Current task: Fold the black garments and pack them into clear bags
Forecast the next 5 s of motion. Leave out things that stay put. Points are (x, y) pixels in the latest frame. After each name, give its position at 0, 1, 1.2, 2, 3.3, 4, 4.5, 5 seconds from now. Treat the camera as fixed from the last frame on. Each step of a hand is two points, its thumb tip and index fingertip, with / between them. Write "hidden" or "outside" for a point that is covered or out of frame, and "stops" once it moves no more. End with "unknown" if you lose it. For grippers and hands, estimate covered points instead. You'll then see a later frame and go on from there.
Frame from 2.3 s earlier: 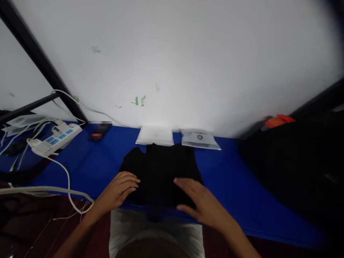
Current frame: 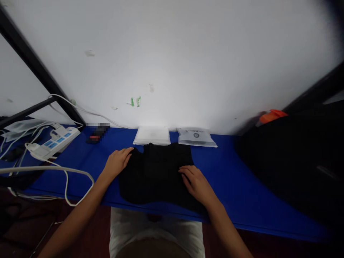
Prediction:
black garment: (157, 165) (158, 174) (156, 171) (158, 171) (173, 182) (172, 183) (166, 185) (167, 182)
clear plastic bag with logo: (153, 135) (153, 135) (153, 135) (153, 135) (153, 135) (155, 136) (162, 162) (167, 169)
left hand: (130, 155)/(134, 150) (131, 174)/(138, 170) (130, 169)/(134, 160) (137, 161)/(136, 154) (172, 183)/(177, 178) (142, 141)/(150, 140) (153, 187)/(171, 171) (157, 189)/(169, 180)
right hand: (184, 175)/(178, 173) (184, 175)/(178, 173) (184, 175)/(178, 173) (179, 181)/(176, 178) (185, 185)/(175, 172) (190, 194)/(170, 174) (176, 188)/(163, 171) (169, 179)/(162, 171)

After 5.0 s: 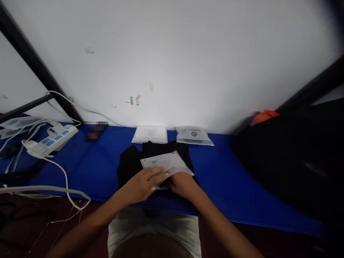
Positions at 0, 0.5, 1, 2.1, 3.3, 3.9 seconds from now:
black garment: (166, 179) (167, 170) (162, 170) hidden hidden hidden
black garment: hidden hidden hidden (161, 186) (164, 177) (153, 169)
clear plastic bag with logo: (166, 166) (169, 165) (162, 168) (193, 133) stops
left hand: (156, 185)/(168, 176) (150, 177)/(157, 178) (140, 174)/(145, 175) (130, 188)/(132, 188) (142, 173)/(143, 173) (124, 166)/(126, 167)
right hand: (167, 176)/(161, 169) (159, 179)/(154, 179) (177, 174)/(173, 164) (193, 147)/(189, 131) (191, 173)/(185, 171) (179, 174)/(175, 173)

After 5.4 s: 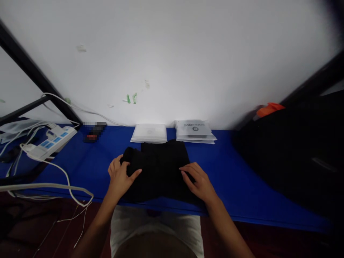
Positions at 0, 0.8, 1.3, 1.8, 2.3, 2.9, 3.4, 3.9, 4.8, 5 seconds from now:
black garment: (155, 172) (166, 174) (174, 180) (166, 180) (164, 174) (165, 165) (160, 169) hidden hidden hidden
clear plastic bag with logo: (149, 133) (149, 133) (151, 133) (164, 152) (164, 159) (164, 162) (159, 168) (192, 126) stops
left hand: (137, 168)/(129, 164) (167, 174)/(171, 164) (144, 137)/(147, 138) (150, 175)/(171, 161) (153, 179)/(167, 171) (151, 173)/(156, 175) (139, 174)/(144, 173) (142, 192)/(145, 180) (129, 189)/(130, 191) (133, 169)/(134, 170)
right hand: (184, 172)/(179, 170) (178, 181)/(169, 171) (187, 190)/(170, 171) (173, 176)/(161, 168) (165, 169)/(160, 163) (159, 177)/(152, 175) (176, 170)/(171, 159) (198, 133)/(192, 123) (183, 206)/(179, 198) (187, 186)/(186, 186)

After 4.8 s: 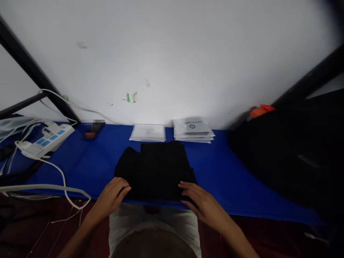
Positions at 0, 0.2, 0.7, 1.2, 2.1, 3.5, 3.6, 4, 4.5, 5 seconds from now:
black garment: (156, 188) (159, 179) (162, 154) (155, 166) (152, 175) (171, 175) (171, 174) (166, 174) (169, 173) (172, 178)
left hand: (129, 186)/(131, 188) (133, 166)/(133, 167) (144, 149)/(146, 148) (131, 157)/(131, 151) (124, 169)/(121, 167) (165, 174)/(168, 171) (165, 172)/(168, 172) (165, 181)/(166, 167) (154, 154)/(157, 152) (142, 140)/(147, 140)
right hand: (182, 201)/(178, 194) (186, 182)/(184, 182) (183, 148)/(179, 146) (185, 179)/(180, 178) (182, 176)/(179, 173) (181, 180)/(175, 169) (178, 183)/(172, 166) (175, 177)/(165, 167) (178, 177)/(166, 167) (184, 187)/(166, 171)

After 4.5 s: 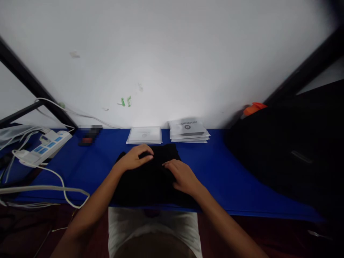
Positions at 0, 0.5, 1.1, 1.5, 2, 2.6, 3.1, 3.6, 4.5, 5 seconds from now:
black garment: (166, 176) (169, 180) (161, 192) (158, 183) (158, 175) (157, 171) (158, 167) (154, 172) hidden hidden
clear plastic bag with logo: (145, 135) (146, 135) (156, 164) (154, 158) (153, 156) (155, 161) (160, 162) (153, 170) (189, 123) (190, 123)
left hand: (149, 157)/(153, 154) (139, 143)/(143, 143) (151, 182)/(157, 186) (146, 177)/(161, 169) (145, 185)/(163, 163) (143, 177)/(150, 172) (146, 174)/(150, 178) (140, 179)/(144, 180) (142, 207)/(144, 177) (123, 188)/(128, 183)
right hand: (174, 179)/(162, 170) (181, 189)/(162, 174) (166, 193)/(158, 187) (170, 182)/(158, 173) (161, 171)/(154, 160) (154, 173)/(154, 166) (148, 175)/(146, 177) (170, 174)/(162, 162) (185, 143)/(187, 127) (189, 194)/(180, 189)

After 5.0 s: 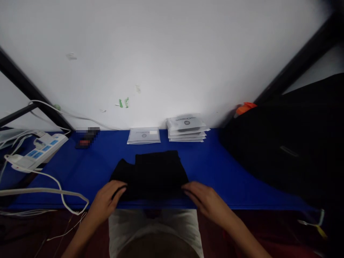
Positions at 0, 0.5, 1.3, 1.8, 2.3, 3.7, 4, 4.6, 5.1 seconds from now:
black garment: (155, 179) (157, 166) (148, 175) (147, 178) (154, 172) (158, 194) (162, 207) (157, 184) (163, 181)
clear plastic bag with logo: (144, 135) (144, 135) (144, 135) (144, 135) (144, 135) (145, 135) (146, 142) (154, 161) (163, 168)
left hand: (123, 189)/(128, 184) (137, 159)/(139, 158) (118, 174)/(121, 176) (118, 181)/(113, 176) (139, 169)/(140, 157) (138, 144)/(140, 143) (138, 152)/(145, 151) (144, 186)/(164, 167) (146, 181)/(156, 179)
right hand: (189, 191)/(180, 187) (180, 154)/(175, 153) (173, 174)/(170, 173) (175, 177)/(172, 174) (170, 186)/(164, 178) (166, 205)/(156, 188) (176, 213)/(159, 197) (163, 185)/(156, 168) (165, 178)/(159, 169)

